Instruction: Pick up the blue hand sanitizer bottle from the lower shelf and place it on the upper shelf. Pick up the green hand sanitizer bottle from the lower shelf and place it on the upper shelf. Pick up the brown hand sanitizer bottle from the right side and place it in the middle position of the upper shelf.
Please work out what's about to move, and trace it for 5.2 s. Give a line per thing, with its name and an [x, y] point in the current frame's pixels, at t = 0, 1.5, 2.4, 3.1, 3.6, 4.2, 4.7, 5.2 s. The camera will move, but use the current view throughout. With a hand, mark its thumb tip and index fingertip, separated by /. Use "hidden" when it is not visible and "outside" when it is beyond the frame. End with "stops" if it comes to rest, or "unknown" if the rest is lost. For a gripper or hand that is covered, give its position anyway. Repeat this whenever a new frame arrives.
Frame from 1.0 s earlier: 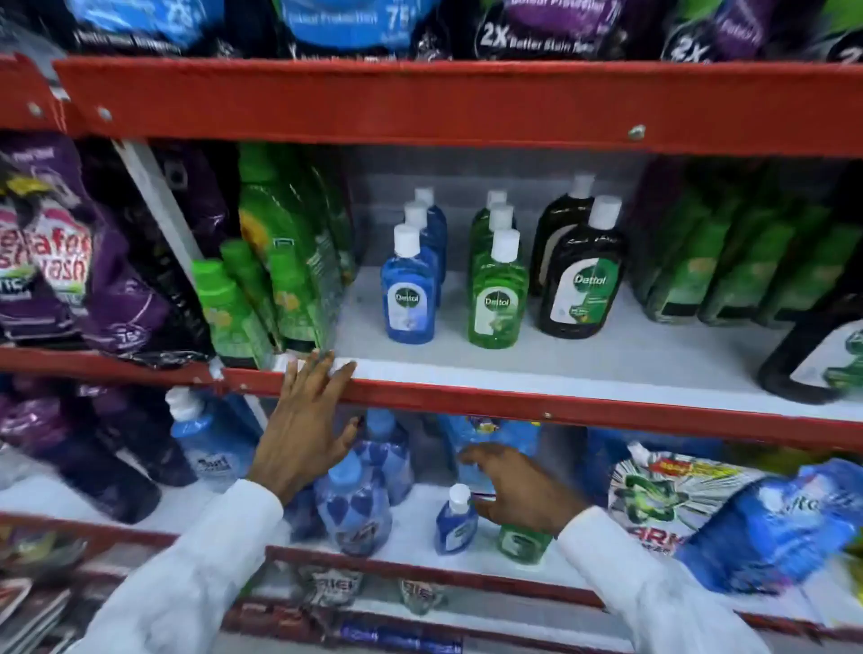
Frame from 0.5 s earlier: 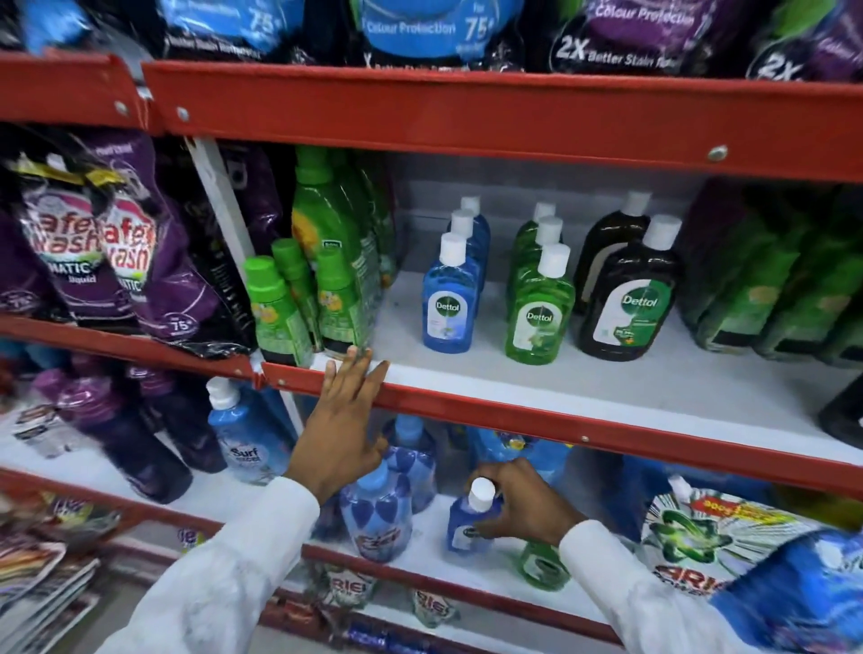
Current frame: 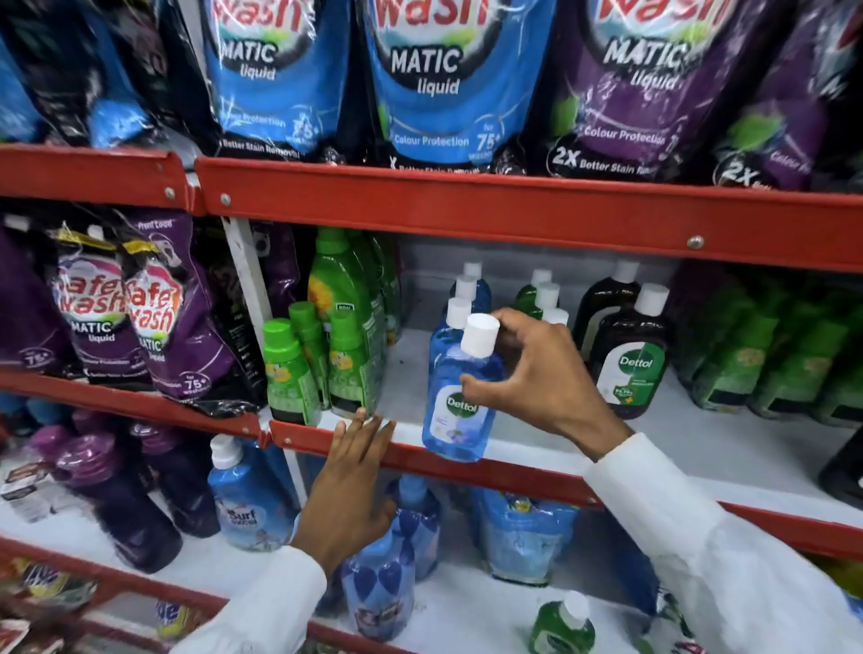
green Dettol bottle: [562, 630] [569, 636] [571, 401] [545, 407] stops
large brown Dettol bottle: [847, 469] [847, 469] [847, 469] [847, 469] [847, 469] outside [710, 405] [682, 408]
left hand: [394, 502]/[389, 423] [492, 504]/[505, 458] [490, 503]/[513, 457] [519, 519]/[525, 465] [634, 549]/[638, 485] [605, 540]/[630, 480] [582, 536]/[605, 479] [641, 456]/[614, 424]
right hand: [465, 383]/[475, 347] outside/[565, 618] [574, 393]/[583, 364] [592, 418]/[600, 361] [839, 450]/outside [718, 426]/[825, 419] [606, 420]/[695, 407] [677, 465]/[675, 434]

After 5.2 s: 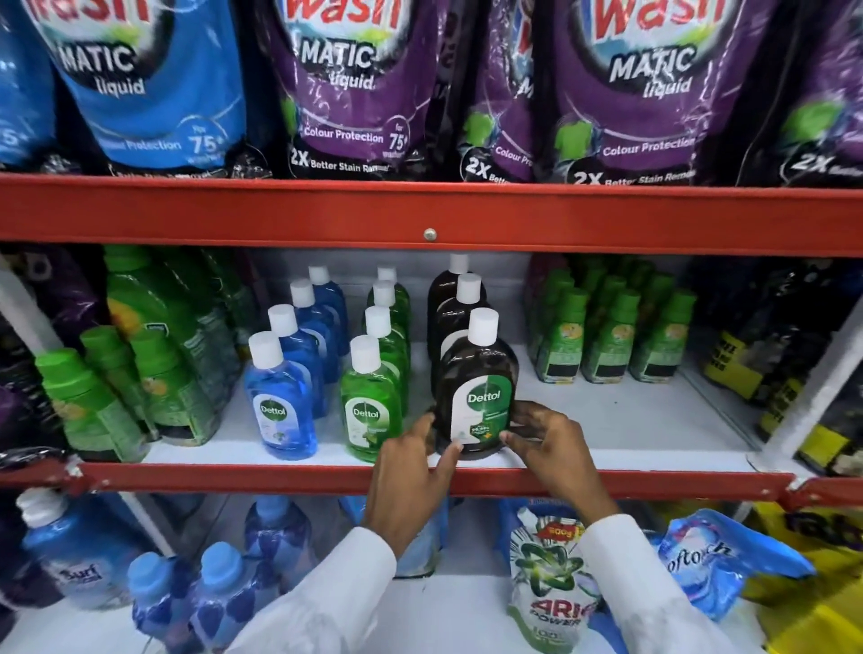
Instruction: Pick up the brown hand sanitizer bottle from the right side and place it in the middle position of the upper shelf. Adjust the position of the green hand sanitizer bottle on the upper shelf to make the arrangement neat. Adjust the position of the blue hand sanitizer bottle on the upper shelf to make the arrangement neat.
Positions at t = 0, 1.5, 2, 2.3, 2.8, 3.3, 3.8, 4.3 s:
left hand: [460, 438]/[440, 411] [354, 446]/[333, 413] [372, 437]/[358, 413] [371, 438]/[355, 412] [316, 445]/[314, 425] [272, 430]/[261, 398] stops
right hand: [504, 440]/[504, 411] [396, 445]/[403, 413] [402, 435]/[401, 415] [402, 434]/[401, 414] [392, 438]/[402, 413] [297, 429]/[301, 411] [301, 425]/[308, 410] [302, 430]/[310, 409]

